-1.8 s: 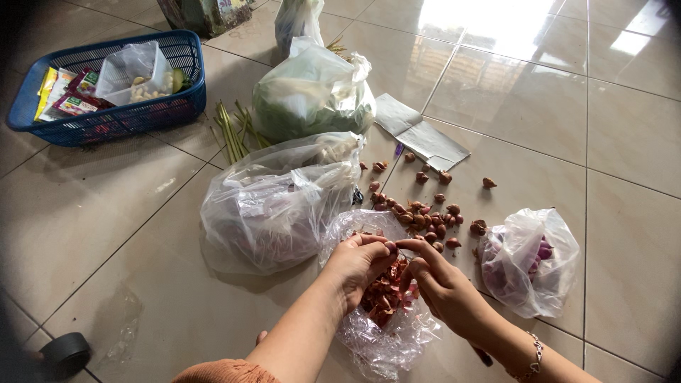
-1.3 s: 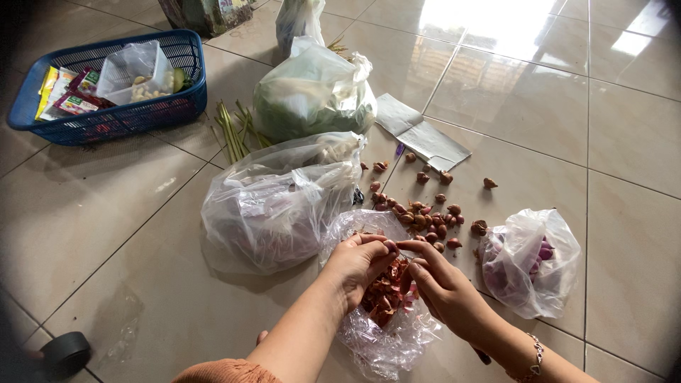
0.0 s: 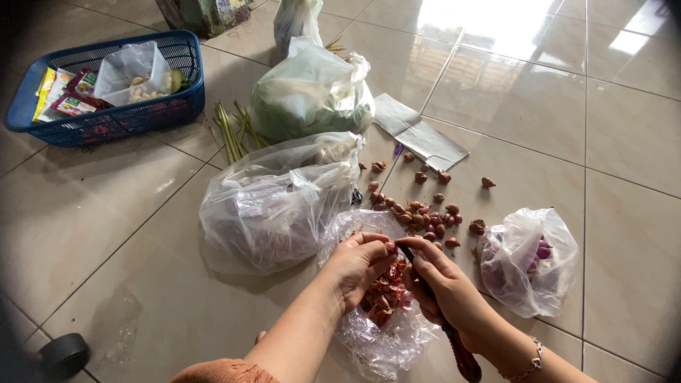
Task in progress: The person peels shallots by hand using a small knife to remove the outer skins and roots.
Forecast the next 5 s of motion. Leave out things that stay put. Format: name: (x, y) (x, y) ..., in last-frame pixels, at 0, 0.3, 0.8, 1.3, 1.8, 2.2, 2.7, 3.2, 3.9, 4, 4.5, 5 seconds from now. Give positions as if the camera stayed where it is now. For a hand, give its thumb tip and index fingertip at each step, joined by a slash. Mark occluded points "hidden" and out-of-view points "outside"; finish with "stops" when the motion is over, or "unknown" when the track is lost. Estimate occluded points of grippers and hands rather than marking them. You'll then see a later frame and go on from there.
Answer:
utility knife with dark red handle: (438, 309) (410, 265) (409, 262) (442, 309) (442, 307) (433, 300) (411, 262) (440, 308) (442, 307) stops
right hand: (418, 259)/(399, 247) (412, 264)/(402, 237) (409, 270)/(399, 240) (416, 258)/(394, 247) (420, 258)/(397, 244) (417, 263)/(404, 244) (410, 267)/(396, 239) (422, 256)/(402, 244) (424, 255)/(404, 242) (426, 250)/(410, 240) (426, 252)/(409, 237) (420, 258)/(404, 241)

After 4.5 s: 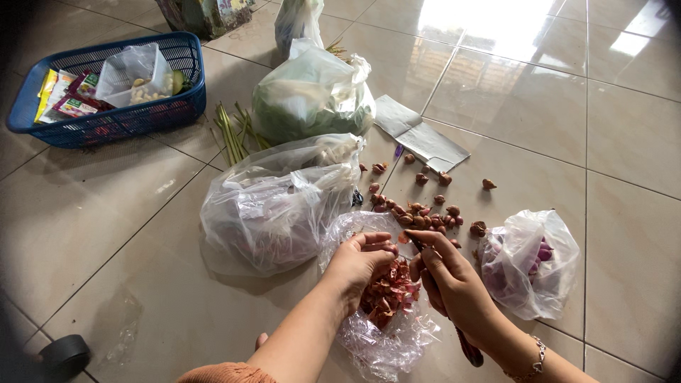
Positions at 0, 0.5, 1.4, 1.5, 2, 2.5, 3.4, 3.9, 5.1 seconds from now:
utility knife with dark red handle: (446, 306) (446, 306) (446, 309) (446, 309) (408, 264) (405, 263) (438, 308) stops
right hand: (426, 253)/(409, 238) (421, 259)/(404, 242) (422, 259)/(408, 243) (422, 258)/(407, 243) (409, 269)/(410, 258) (407, 276)/(399, 246) (417, 260)/(402, 249) (416, 262)/(401, 244) (415, 276)/(404, 250)

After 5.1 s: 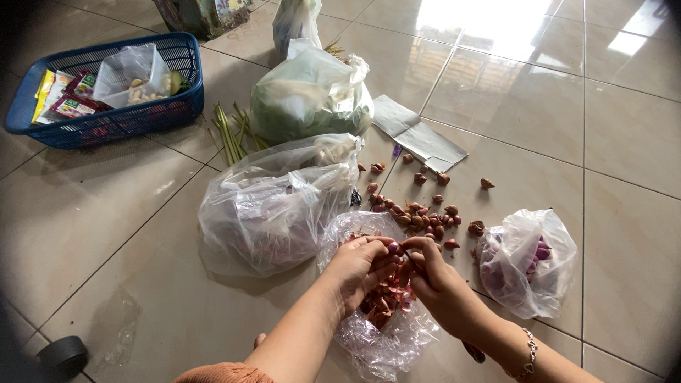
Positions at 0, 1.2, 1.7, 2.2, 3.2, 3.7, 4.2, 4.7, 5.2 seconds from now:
utility knife with dark red handle: (438, 303) (439, 301) (435, 306) (446, 298) (544, 226) (431, 260) (442, 259) (447, 298) (435, 294)
small purple shallot: (393, 248) (394, 246) (399, 250) (397, 249) (545, 238) hidden hidden hidden hidden
small brown-skinned shallot: (433, 247) (433, 247) (433, 247) (433, 247) (433, 247) (433, 247) (439, 254) (403, 256) (387, 246)
left hand: (384, 245)/(392, 243) (386, 245)/(391, 245) (391, 248)/(399, 246) (388, 246)/(394, 247) (369, 234)/(371, 238) (371, 237)/(372, 240) (376, 241)/(377, 247) (393, 259)/(397, 255) (387, 254)/(384, 241)
right hand: (414, 276)/(403, 250) (413, 274)/(411, 254) (411, 273)/(404, 245) (414, 264)/(416, 267) (535, 247)/(546, 250) (446, 272)/(423, 247) (440, 262)/(439, 250) (402, 262)/(405, 261) (405, 267)/(397, 242)

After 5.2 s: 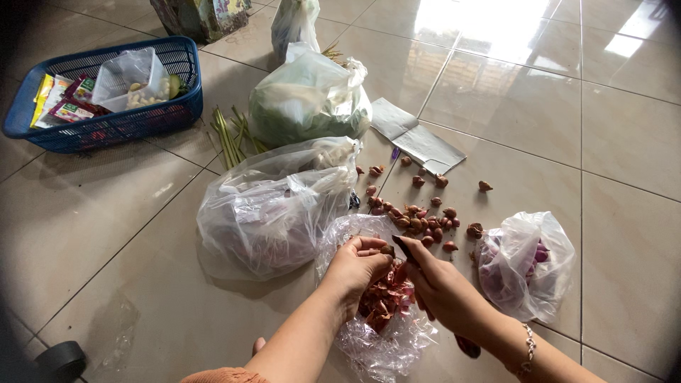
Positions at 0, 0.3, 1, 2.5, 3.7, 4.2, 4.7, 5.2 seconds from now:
utility knife with dark red handle: (435, 298) (404, 263) (404, 262) (402, 261) (436, 310) (430, 303) (433, 303) (440, 298)
left hand: (387, 257)/(384, 245) (389, 257)/(387, 247) (394, 262)/(387, 252) (391, 262)/(387, 255) (398, 269)/(394, 259) (382, 249)/(392, 256) stops
right hand: (405, 271)/(397, 246) (402, 279)/(397, 248) (407, 280)/(402, 247) (405, 282)/(401, 248) (407, 278)/(410, 266) (403, 278)/(404, 262) (405, 273)/(404, 258) (415, 267)/(416, 257)

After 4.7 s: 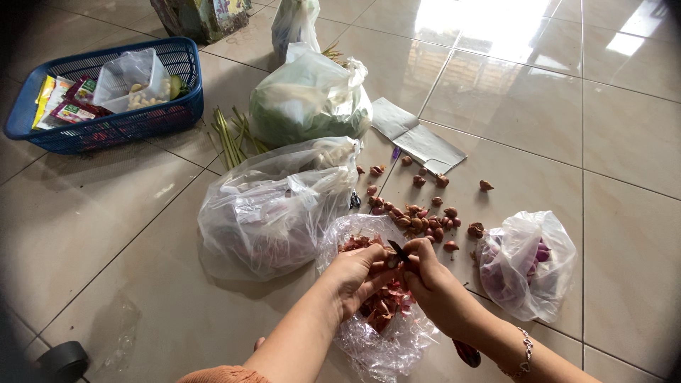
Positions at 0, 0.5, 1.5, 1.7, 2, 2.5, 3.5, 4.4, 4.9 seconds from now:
utility knife with dark red handle: (432, 302) (439, 297) (402, 264) (401, 263) (404, 266) (427, 307) (433, 300) (478, 271) (482, 294)
small brown-skinned shallot: (390, 260) (393, 259) (384, 250) (383, 250) (385, 251) (387, 253) (380, 252) (357, 191) (407, 234)
left hand: (383, 249)/(391, 255) (385, 247)/(392, 256) (381, 252)/(379, 240) (382, 252)/(381, 240) (384, 253)/(380, 241) (384, 252)/(381, 243) (379, 249)/(380, 243) (349, 183)/(353, 181) (405, 223)/(413, 212)
right hand: (404, 273)/(403, 258) (415, 266)/(416, 257) (402, 277)/(400, 248) (401, 275)/(398, 246) (402, 270)/(391, 247) (402, 271)/(389, 250) (400, 278)/(396, 281) (463, 212)/(428, 200) (479, 249)/(451, 235)

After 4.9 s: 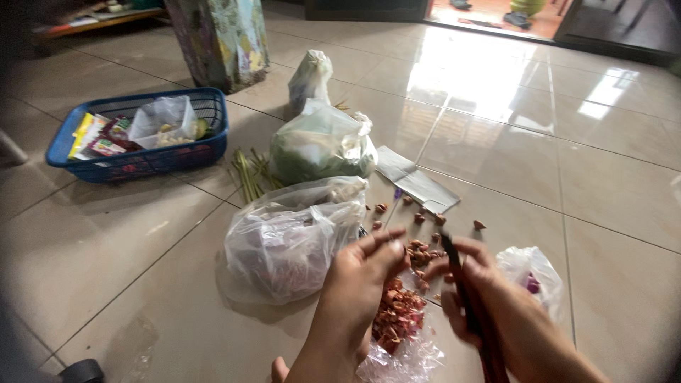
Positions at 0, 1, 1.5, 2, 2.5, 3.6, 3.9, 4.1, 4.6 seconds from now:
utility knife with dark red handle: (476, 313) (444, 336) (450, 332) (435, 342) (401, 291) (404, 293) (415, 305) (432, 337) (436, 337)
small brown-skinned shallot: (402, 253) (399, 258) (392, 247) (381, 274) (383, 273) (385, 275) (385, 275) (387, 276) (389, 270)
left hand: (400, 243)/(408, 231) (398, 262)/(393, 259) (386, 245)/(386, 241) (379, 276)/(380, 266) (381, 274)/(382, 270) (382, 276)/(383, 271) (383, 275)/(383, 269) (384, 276)/(386, 269) (386, 270)/(385, 268)
right hand: (472, 268)/(445, 254) (417, 292)/(404, 255) (417, 269)/(400, 244) (404, 298)/(394, 273) (402, 302)/(390, 269) (405, 304)/(392, 271) (409, 291)/(392, 271) (411, 287)/(396, 272) (414, 287)/(398, 270)

